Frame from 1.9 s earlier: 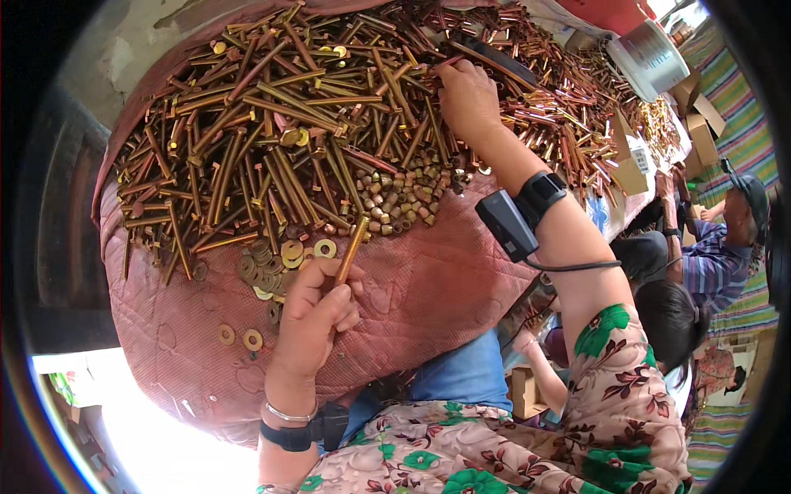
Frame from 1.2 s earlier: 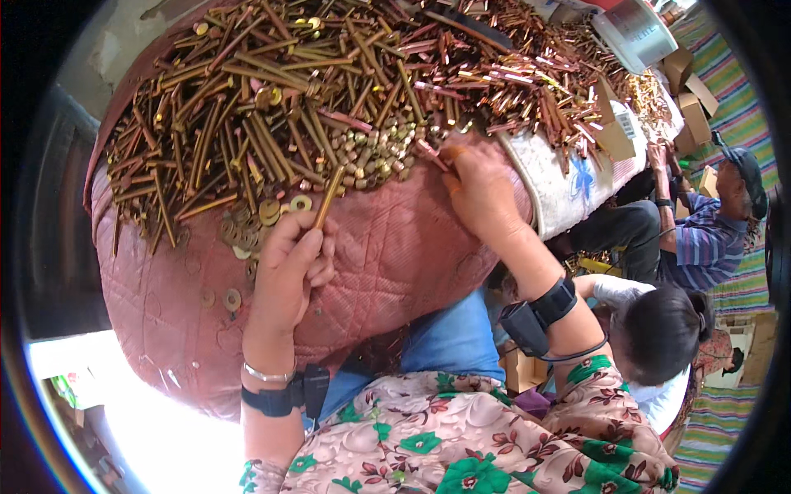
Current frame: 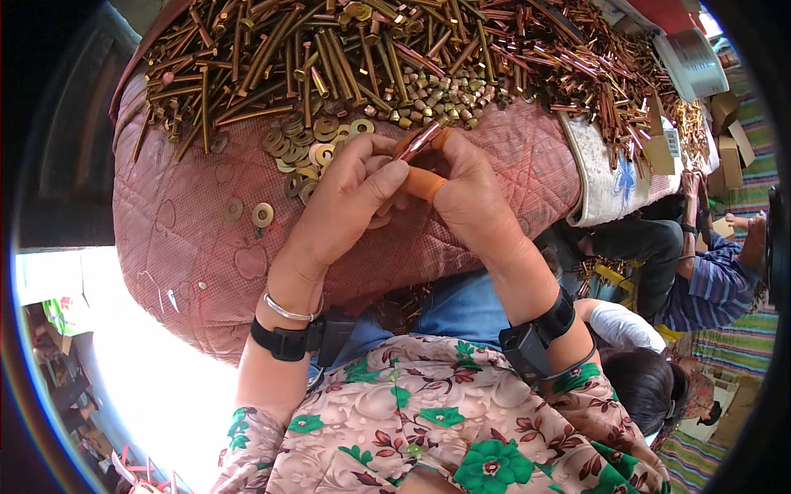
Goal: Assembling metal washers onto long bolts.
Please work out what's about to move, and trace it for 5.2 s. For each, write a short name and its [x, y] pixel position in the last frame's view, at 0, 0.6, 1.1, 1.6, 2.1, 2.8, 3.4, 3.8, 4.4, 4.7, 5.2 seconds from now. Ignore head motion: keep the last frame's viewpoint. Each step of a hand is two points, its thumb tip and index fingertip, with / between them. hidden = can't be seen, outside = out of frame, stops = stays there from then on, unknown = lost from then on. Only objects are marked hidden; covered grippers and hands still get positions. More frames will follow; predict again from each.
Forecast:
long brass-colored bolt: [405, 153] [358, 131] [369, 136] [406, 189] [418, 240] [414, 264] [417, 279] [419, 280] [420, 283] [415, 283] [416, 288]
copper-colored metal sleeve: [418, 142] [358, 131] [369, 136] [408, 187] [420, 239] [416, 263] [419, 278] [421, 280] [423, 282] stops
small brass cone nut: hidden hidden [406, 122] [450, 164] [453, 220] [444, 253] [444, 265] [444, 271] [445, 274] hidden hidden
left hand: [402, 160]/[408, 150] [344, 158]/[358, 152] [352, 163]/[365, 155] [382, 208]/[386, 195] [394, 256]/[398, 251] [393, 281]/[392, 275] [395, 290]/[397, 287] [402, 294]/[401, 290] stops
right hand: [398, 174]/[403, 154] [408, 131]/[414, 114] [412, 132]/[417, 111] [454, 175]/[451, 149] [458, 234]/[455, 207] [451, 246]/[446, 235] [451, 264]/[444, 255] [451, 259]/[446, 257] [447, 268]/[444, 262] [446, 269]/[441, 263] [439, 269]/[444, 282]

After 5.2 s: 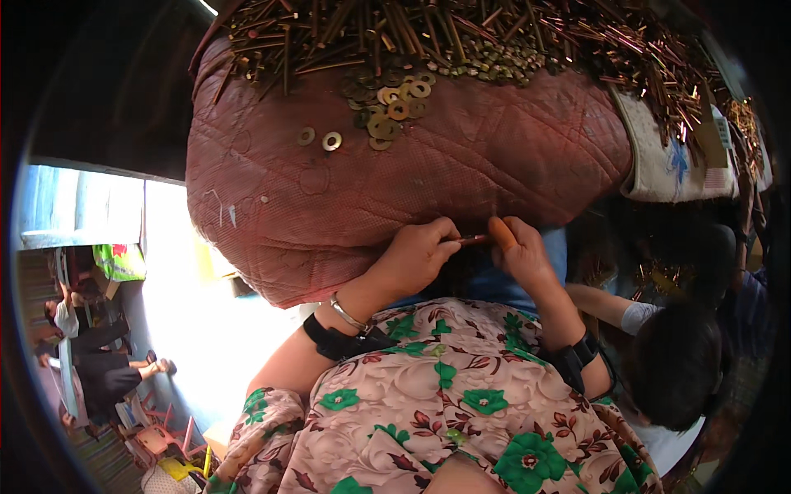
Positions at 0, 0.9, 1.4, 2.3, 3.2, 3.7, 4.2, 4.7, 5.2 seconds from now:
long brass-colored bolt: hidden hidden hidden [318, 93] [442, 164] [467, 150] [489, 119] [486, 111] [499, 115]
flat brass washer: hidden hidden hidden [427, 107] [462, 143] [451, 175] hidden hidden hidden
left hand: [457, 246]/[455, 239] [428, 153]/[382, 98] [285, 75]/[274, 71] [327, 91]/[328, 89] [437, 178]/[444, 180] [462, 152]/[467, 151] [479, 127]/[484, 143] [482, 127]/[492, 130] [497, 130]/[505, 131]
right hand: [491, 224]/[496, 240] [489, 175]/[487, 167] [485, 163]/[486, 156] [426, 120]/[436, 100] [470, 154]/[462, 128] [464, 183]/[458, 158] [597, 89]/[602, 76] [588, 101]/[598, 98] [595, 100]/[610, 90]

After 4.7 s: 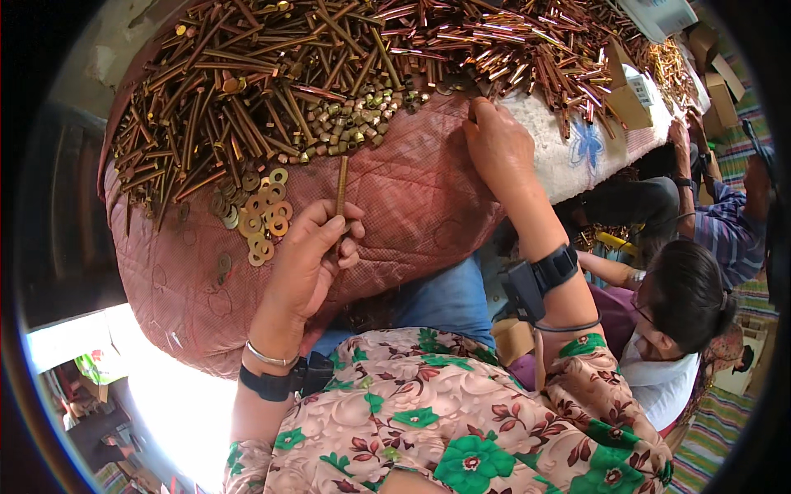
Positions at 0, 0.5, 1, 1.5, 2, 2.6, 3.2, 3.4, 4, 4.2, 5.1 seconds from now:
long brass-colored bolt: [341, 198] [355, 195] [372, 197] [369, 200] [349, 192] [353, 202] [362, 222] [361, 227] [362, 237] [362, 246] [362, 262]
copper-colored metal sleeve: hidden [484, 101] [408, 135] [376, 188] [351, 187] [356, 197] [364, 219] [363, 224] [364, 236] [364, 245] [364, 261]
small brass cone nut: hidden hidden hidden hidden hidden [380, 171] [385, 192] [383, 200] [384, 219] [384, 229] [385, 243]
left hand: [339, 218]/[352, 213] [355, 214]/[366, 209] [364, 221]/[377, 222] [356, 207]/[364, 197] [338, 210]/[348, 213] [346, 218]/[350, 223] [350, 238]/[349, 237] [347, 242]/[347, 239] unknown
right hand: [468, 121]/[479, 113] [476, 117]/[493, 99] [411, 143]/[411, 127] [370, 211]/[366, 190] [376, 145]/[391, 135] [389, 171]/[383, 154] [394, 196]/[386, 177] [390, 205]/[383, 187] [387, 205]/[385, 202] [385, 217]/[387, 213] [385, 236]/[383, 235]

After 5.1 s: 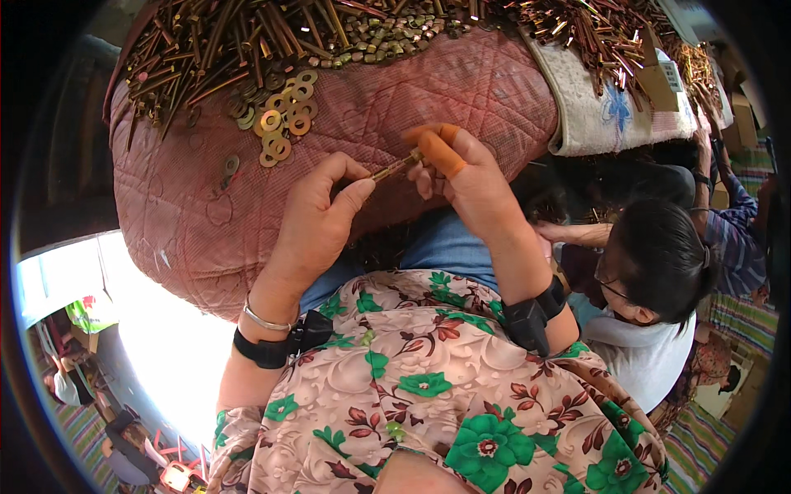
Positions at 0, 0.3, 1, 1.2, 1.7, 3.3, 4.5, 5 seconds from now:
long brass-colored bolt: [389, 170] [387, 175] [390, 191] [402, 225] hidden hidden hidden hidden
copper-colored metal sleeve: [392, 169] [390, 174] [394, 188] [406, 225] hidden hidden hidden hidden
small brass cone nut: [417, 154] [414, 161] [426, 208] [429, 220] hidden hidden hidden hidden
long brass-colored bolt: hidden hidden hidden hidden hidden [366, 29] [280, 132] [309, 139]
flat brass washer: hidden hidden hidden hidden hidden hidden [307, 126] [327, 105]
long brass-colored bolt: hidden hidden hidden hidden hidden outside [395, 37] [395, 37]
left hand: [370, 184]/[366, 184] [368, 189]/[365, 190] [376, 199]/[371, 201] [385, 229]/[384, 223] [369, 179]/[372, 177] [353, 59]/[343, 38] [273, 170]/[286, 157] [293, 166]/[299, 154]
right hand: [418, 144]/[414, 146] [420, 145]/[416, 151] [412, 167]/[414, 170] [424, 142]/[431, 141] [408, 73]/[410, 69] [436, 10]/outside [318, 131]/[315, 112] [330, 104]/[329, 93]

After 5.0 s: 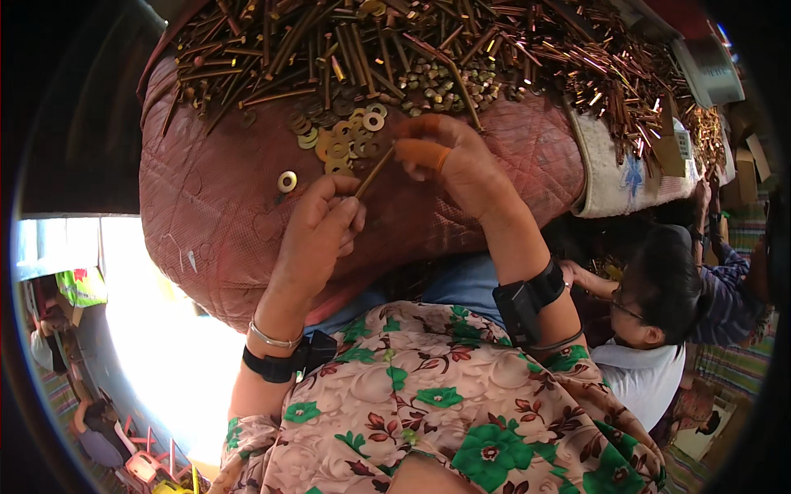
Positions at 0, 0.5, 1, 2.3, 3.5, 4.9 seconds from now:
long brass-colored bolt: [372, 175] [418, 145] [428, 134] [448, 147] [419, 127] [444, 153]
copper-colored metal sleeve: hidden hidden hidden [506, 110] [420, 123] [448, 151]
left hand: [353, 199]/[358, 188] [409, 155]/[411, 154] [411, 155]/[420, 154] [426, 163]/[432, 165] [404, 143]/[413, 145] [427, 162]/[431, 166]
right hand: [402, 148]/[396, 134] [434, 151]/[428, 144] [526, 72]/[532, 58] [515, 107]/[512, 96] [424, 120]/[423, 105] [469, 122]/[471, 120]

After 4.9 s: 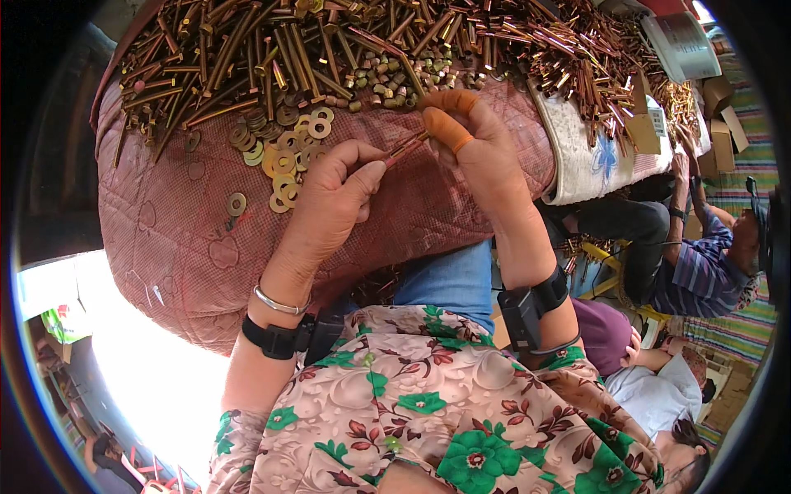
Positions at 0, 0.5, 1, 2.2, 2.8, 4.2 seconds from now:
long brass-colored bolt: [399, 152] [401, 170] [390, 207] hidden hidden hidden
copper-colored metal sleeve: [403, 149] [403, 169] [394, 205] hidden hidden hidden
small brass cone nut: [429, 132] [430, 152] [416, 193] hidden hidden hidden
long brass-colored bolt: [414, 78] [414, 78] [414, 78] [409, 210] [312, 222] [332, 158]
flat brass washer: [236, 204] [236, 204] [236, 204] [235, 203] [280, 189] hidden
left hand: [381, 164]/[386, 168] [378, 186]/[384, 186] [370, 222]/[375, 223] [232, 204]/[224, 189] [278, 198]/[280, 194] [345, 159]/[360, 147]
right hand: [425, 116]/[427, 113] [430, 138]/[425, 142] [417, 178]/[417, 178] [405, 183]/[403, 160] [357, 248]/[341, 226] [363, 201]/[369, 180]

